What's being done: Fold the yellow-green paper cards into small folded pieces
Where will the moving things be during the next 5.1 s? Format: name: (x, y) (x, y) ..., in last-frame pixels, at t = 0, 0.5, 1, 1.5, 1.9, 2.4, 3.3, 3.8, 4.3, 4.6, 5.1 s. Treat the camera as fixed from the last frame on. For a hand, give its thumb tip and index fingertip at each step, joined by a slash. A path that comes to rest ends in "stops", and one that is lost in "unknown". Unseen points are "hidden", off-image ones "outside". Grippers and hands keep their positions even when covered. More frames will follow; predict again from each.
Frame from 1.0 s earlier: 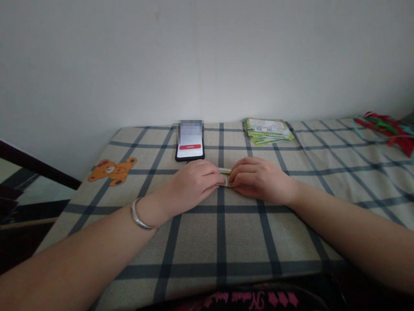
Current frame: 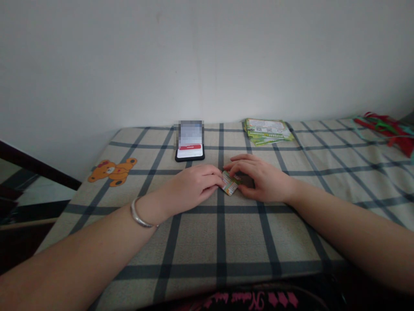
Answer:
left hand: (217, 185)/(225, 187) (220, 192)/(221, 180) (218, 186)/(218, 183) (218, 184)/(213, 187) (216, 182)/(213, 186) (218, 180)/(212, 184) (218, 180)/(211, 183) (216, 179)/(214, 176) (215, 178)/(221, 175) (217, 180)/(221, 179) (217, 181)/(219, 179)
right hand: (240, 188)/(229, 180) (232, 191)/(232, 176) (238, 187)/(235, 183) (238, 185)/(237, 187) (239, 181)/(240, 183) (240, 178)/(236, 178) (233, 182)/(234, 183) (233, 180)/(233, 181) (232, 180)/(228, 176) (233, 181)/(228, 179) (234, 182)/(231, 180)

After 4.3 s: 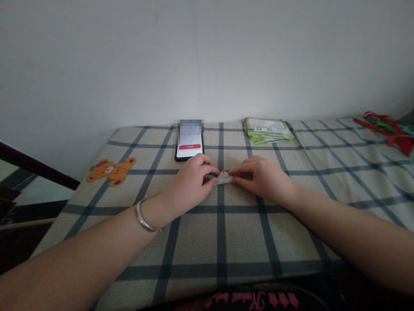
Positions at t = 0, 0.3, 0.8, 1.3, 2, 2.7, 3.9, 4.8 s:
left hand: (216, 178)/(221, 175) (217, 180)/(221, 179) (218, 181)/(220, 179) (217, 181)/(219, 178) (214, 185)/(221, 186) (213, 189)/(220, 187) (209, 192)/(220, 189) (203, 192)/(217, 195)
right hand: (232, 180)/(228, 176) (233, 181)/(229, 179) (235, 182)/(231, 180) (236, 184)/(228, 186) (235, 185)/(227, 186) (234, 188)/(229, 188) (243, 187)/(237, 190) (247, 185)/(241, 190)

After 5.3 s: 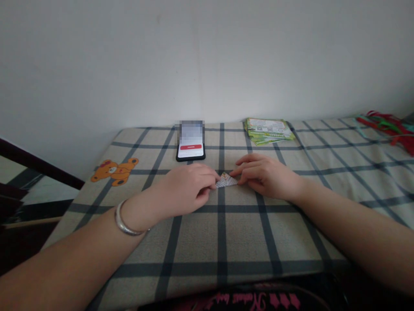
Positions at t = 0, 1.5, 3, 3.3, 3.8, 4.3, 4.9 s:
left hand: (208, 190)/(215, 191) (212, 182)/(216, 180) (220, 177)/(221, 171) (222, 180)/(222, 173) (224, 185)/(224, 174) (224, 184)/(227, 175) (222, 186)/(228, 178)
right hand: (247, 180)/(240, 187) (232, 182)/(235, 183) (231, 184)/(225, 178) (231, 183)/(225, 172) (230, 183)/(226, 174) (232, 183)/(227, 177) (233, 182)/(228, 180)

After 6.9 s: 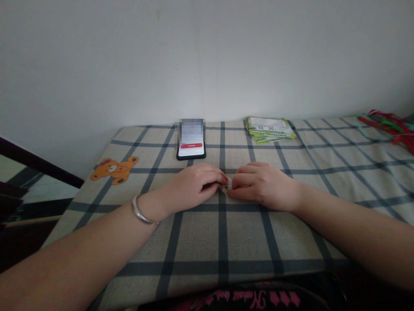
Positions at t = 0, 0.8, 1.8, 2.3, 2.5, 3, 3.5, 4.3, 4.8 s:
folded yellow-green printed paper: (228, 184) (226, 183) (230, 183) (229, 182) (227, 181) (226, 182) (226, 183) (228, 178) (228, 174)
left hand: (219, 185)/(227, 187) (223, 188)/(224, 176) (229, 184)/(225, 186) (228, 183)/(221, 186) (227, 184)/(220, 183) (225, 184)/(219, 186) (222, 187)/(217, 187) (224, 181)/(225, 183) (221, 181)/(224, 182)
right hand: (235, 197)/(232, 196) (230, 191)/(235, 187) (230, 185)/(231, 186) (232, 182)/(233, 186) (232, 182)/(234, 184) (229, 185)/(234, 185) (232, 185)/(231, 186) (231, 183)/(232, 183) (232, 183)/(230, 183)

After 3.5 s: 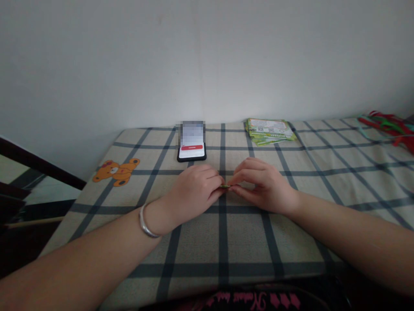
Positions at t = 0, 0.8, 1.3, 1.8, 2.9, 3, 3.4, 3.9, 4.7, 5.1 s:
folded yellow-green printed paper: (227, 186) (228, 181) (229, 177) (227, 175) (228, 173) (228, 173) (229, 176) (229, 182) (233, 186) (233, 187)
left hand: (223, 189)/(218, 189) (224, 183)/(225, 186) (222, 184)/(225, 185) (218, 181)/(224, 182) (217, 176)/(220, 172) (216, 175)/(220, 171) (218, 177)/(221, 174) (220, 179)/(224, 179) (228, 189)/(229, 190) (226, 189)/(229, 191)
right hand: (232, 188)/(232, 189) (231, 186)/(232, 186) (233, 186)/(231, 185) (236, 183)/(233, 183) (240, 176)/(240, 172) (242, 174)/(242, 171) (245, 176)/(238, 178) (237, 189)/(233, 183) (240, 187)/(236, 187) (237, 186)/(235, 187)

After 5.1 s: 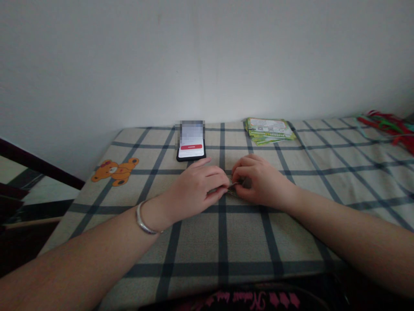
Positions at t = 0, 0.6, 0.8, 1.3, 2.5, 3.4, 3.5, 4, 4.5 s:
folded yellow-green printed paper: (232, 187) (231, 186) (231, 185) (229, 185) (224, 183) (226, 183) stops
left hand: (225, 188)/(228, 190) (222, 187)/(225, 189) (219, 186)/(223, 188) (217, 185)/(219, 187) (221, 185)/(213, 184) (220, 186)/(222, 190) (219, 187)/(222, 191) (211, 190)/(219, 191) (204, 192)/(212, 193)
right hand: (236, 186)/(234, 187) (234, 186)/(236, 185) (237, 191)/(241, 183) (235, 193)/(241, 183) (230, 183)/(239, 181) (237, 188)/(230, 190) (237, 191)/(231, 192) (237, 190)/(236, 191) (251, 184)/(242, 190)

